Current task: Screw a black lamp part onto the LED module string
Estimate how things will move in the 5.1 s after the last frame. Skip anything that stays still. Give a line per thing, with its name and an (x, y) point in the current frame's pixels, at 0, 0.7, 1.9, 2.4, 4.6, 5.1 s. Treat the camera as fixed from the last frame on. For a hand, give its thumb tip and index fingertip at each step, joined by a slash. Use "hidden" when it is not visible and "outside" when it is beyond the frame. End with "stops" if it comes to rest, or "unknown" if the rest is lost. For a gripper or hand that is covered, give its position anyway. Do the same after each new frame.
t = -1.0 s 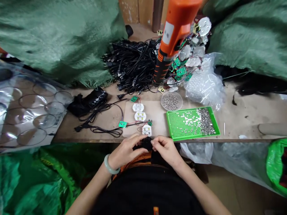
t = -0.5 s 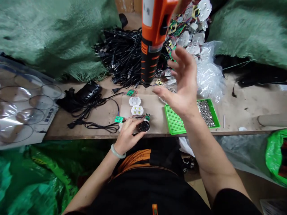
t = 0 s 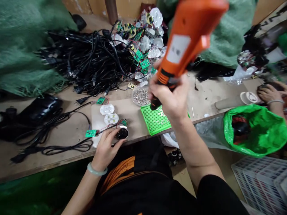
orange electric screwdriver: (180, 53) (186, 109) (197, 114) (190, 115) (165, 110) (163, 113)
round black lamp part: (122, 134) (126, 133) (124, 132) (113, 129) (124, 132) (124, 131)
left hand: (123, 138)/(121, 127) (126, 137)/(125, 126) (126, 136)/(123, 126) (117, 134)/(111, 125) (125, 137)/(123, 126) (125, 136)/(123, 127)
right hand: (137, 73)/(145, 55) (164, 109)/(167, 104) (158, 116)/(164, 107) (138, 126)/(144, 117) (115, 127)/(121, 115) unknown

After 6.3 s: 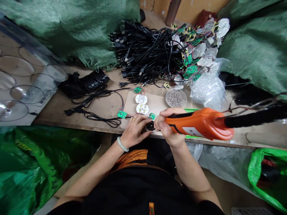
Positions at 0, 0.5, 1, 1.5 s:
orange electric screwdriver: (194, 124) (190, 126) (187, 126) (182, 126)
right hand: (155, 121)/(160, 114) (151, 124)/(159, 116) (150, 124)/(158, 117) (151, 123)/(156, 120)

